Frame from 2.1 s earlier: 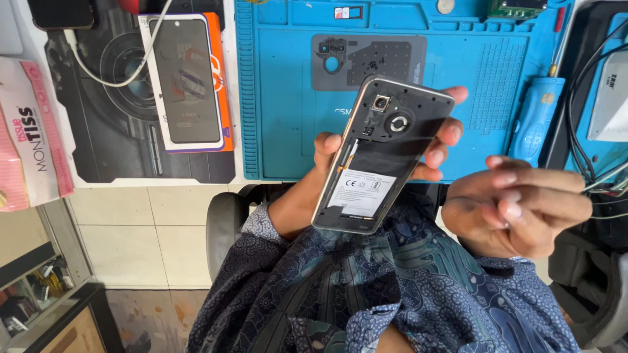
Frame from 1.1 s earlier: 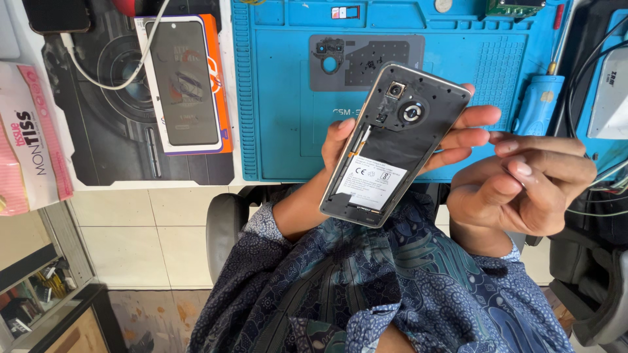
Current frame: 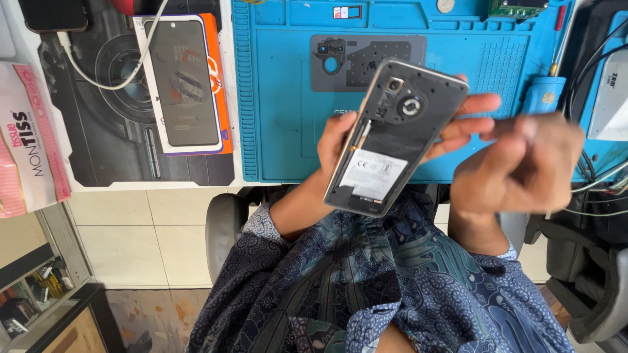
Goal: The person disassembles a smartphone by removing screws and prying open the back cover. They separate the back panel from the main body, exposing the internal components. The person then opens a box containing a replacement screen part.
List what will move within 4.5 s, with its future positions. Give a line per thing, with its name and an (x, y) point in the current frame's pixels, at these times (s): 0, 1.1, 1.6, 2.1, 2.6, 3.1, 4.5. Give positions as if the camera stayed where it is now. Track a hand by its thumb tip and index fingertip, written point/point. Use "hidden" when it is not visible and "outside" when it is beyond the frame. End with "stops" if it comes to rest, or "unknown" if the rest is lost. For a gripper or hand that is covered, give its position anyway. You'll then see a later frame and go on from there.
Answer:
smartphone main body: (392, 138) (309, 115) (342, 124) (336, 109) (344, 116) (334, 111) (353, 123)
black phone back frame with gold rim: (394, 136) (309, 113) (343, 121) (338, 107) (346, 113) (335, 109) (354, 121)
silver screwdriver with red cap: hidden hidden hidden hidden (423, 98) (408, 92) (424, 84)
left hand: (348, 108)/(451, 75) (274, 77)/(312, 25) (304, 97)/(348, 20) (307, 97)/(339, 16) (310, 101)/(352, 29) (303, 103)/(339, 24) (328, 99)/(362, 33)

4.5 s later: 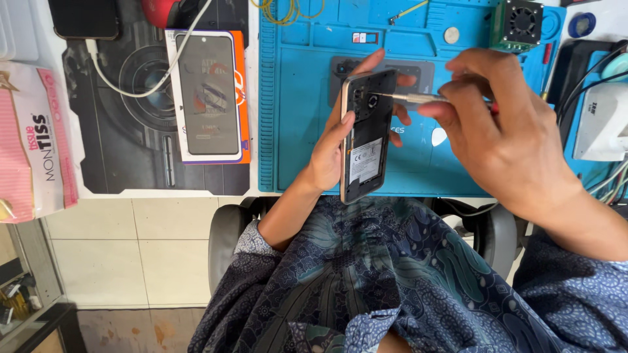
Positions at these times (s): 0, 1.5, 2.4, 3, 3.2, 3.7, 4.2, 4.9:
smartphone main body: (367, 134) (368, 134) (367, 135) (368, 133) (368, 133) (367, 132) (328, 114) (336, 116)
black phone back frame with gold rim: (368, 132) (369, 132) (368, 133) (369, 131) (369, 131) (368, 130) (328, 112) (336, 114)
silver screwdriver with red cap: (434, 100) (427, 101) (431, 99) (432, 99) (433, 99) (443, 100) (438, 54) (466, 80)
left hand: (348, 111)/(375, 57) (343, 107)/(375, 58) (344, 109)/(375, 61) (345, 108)/(375, 60) (345, 108)/(375, 60) (342, 106)/(372, 58) (286, 87)/(304, 44) (282, 86)/(319, 41)
right hand: (431, 117)/(452, 89) (426, 109)/(439, 86) (422, 108)/(439, 86) (431, 104)/(427, 86) (430, 102)/(427, 90) (446, 97)/(437, 95) (448, 56)/(450, 34) (420, 87)/(412, 76)

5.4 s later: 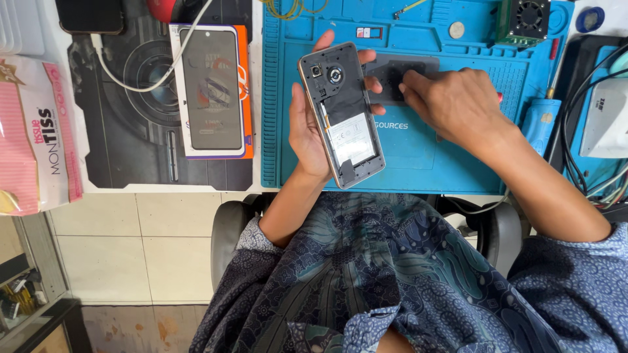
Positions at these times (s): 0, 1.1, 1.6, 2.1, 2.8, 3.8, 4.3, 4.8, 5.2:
smartphone main body: (341, 116) (380, 129) (383, 132) (383, 142) (373, 133) (346, 113) stops
black phone back frame with gold rim: (341, 114) (389, 119) (393, 122) (396, 130) (393, 121) (363, 116) (361, 113) (367, 114) (370, 114)
silver screwdriver with red cap: (489, 96) (465, 176) (460, 184) (457, 194) (458, 182) (420, 159) (414, 160) (418, 154) (416, 153)
left hand: (290, 82)/(329, 40) (417, 149)/(366, 82) (419, 157)/(362, 87) (412, 178)/(373, 106) (399, 167)/(359, 97) (324, 133)/(340, 60) (319, 124)/(331, 64) (327, 124)/(331, 65) (328, 126)/(330, 65)
right hand: (406, 94)/(413, 86) (402, 148)/(410, 119) (409, 146)/(421, 123) (410, 154)/(425, 134) (414, 142)/(428, 124) (352, 171)/(404, 87) (348, 160)/(401, 94) (358, 159)/(404, 98) (362, 158)/(407, 98)

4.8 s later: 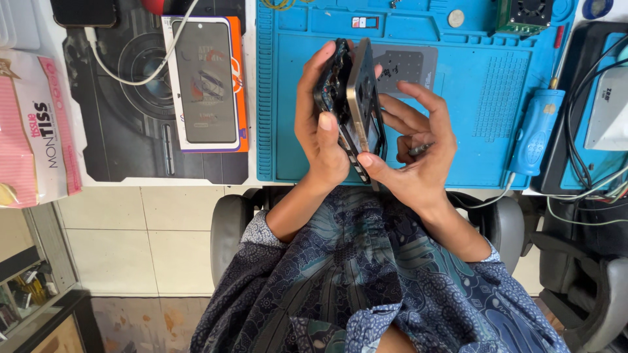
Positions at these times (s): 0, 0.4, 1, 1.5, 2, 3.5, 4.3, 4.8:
smartphone main body: (341, 108) (340, 108) (340, 107) (340, 108) (332, 97) (338, 95) (337, 99) (342, 99)
black phone back frame with gold rim: (366, 108) (369, 108) (373, 108) (376, 106) (364, 95) stops
silver screwdriver with red cap: (419, 150) (417, 148) (417, 148) (417, 146) (403, 141) hidden hidden hidden
left hand: (323, 120)/(328, 56) (324, 122)/(327, 56) (322, 124)/(326, 58) (319, 127)/(323, 59) (322, 134)/(316, 76) (326, 130)/(333, 73) (318, 138)/(332, 81) (322, 136)/(339, 81)
right hand: (357, 154)/(405, 90) (360, 153)/(408, 90) (363, 152)/(411, 90) (362, 152)/(414, 88) (350, 146)/(402, 79) (354, 138)/(354, 120) (354, 137)/(347, 123) (352, 135)/(352, 120)

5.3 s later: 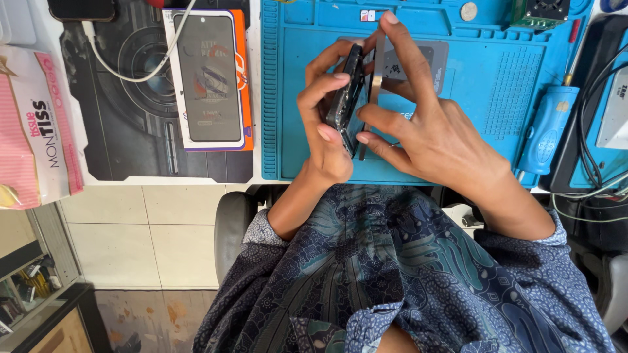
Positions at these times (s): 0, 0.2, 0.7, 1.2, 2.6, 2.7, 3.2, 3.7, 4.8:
smartphone main body: (346, 97) (347, 101) (316, 98) (341, 124) (370, 123) stops
black phone back frame with gold rim: (374, 88) (376, 88) (464, 97) (417, 80) (389, 46) (387, 44) (384, 54) (384, 66) (391, 59)
silver screwdriver with red cap: hidden hidden (478, 127) hidden hidden hidden hidden hidden (522, 77)
left hand: (325, 133)/(343, 76) (319, 130)/(336, 74) (253, 93)/(283, 53) (289, 145)/(296, 104) (343, 166)/(338, 91) (341, 156)/(334, 80) (333, 86)/outside (333, 87)/(350, 10) (338, 155)/(341, 92)
right hand: (362, 134)/(365, 114) (371, 140)/(379, 83) (518, 93)/(441, 41) (422, 33)/(391, 46) unknown

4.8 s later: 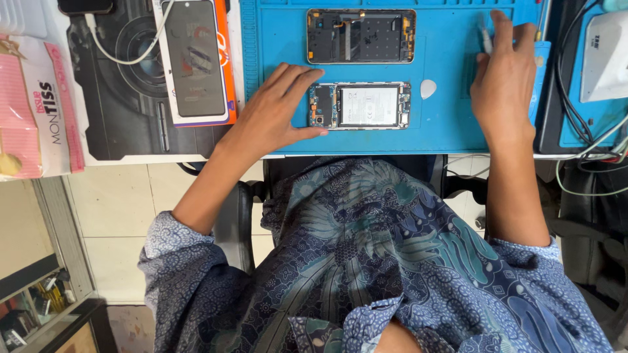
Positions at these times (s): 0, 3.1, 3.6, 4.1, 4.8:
silver screwdriver with red cap: (486, 41) hidden (500, 33) stops
orange and white replacement screen box: (195, 59) (202, 54) (286, 25) (277, 32) (302, 13)
dark glass screen panel: (193, 57) (198, 47) (282, 22) (228, 28) (163, 69)
left hand: (322, 137)/(319, 72) (240, 85)/(139, 24) (321, 57)/outside (254, 48)/outside (282, 52)/outside

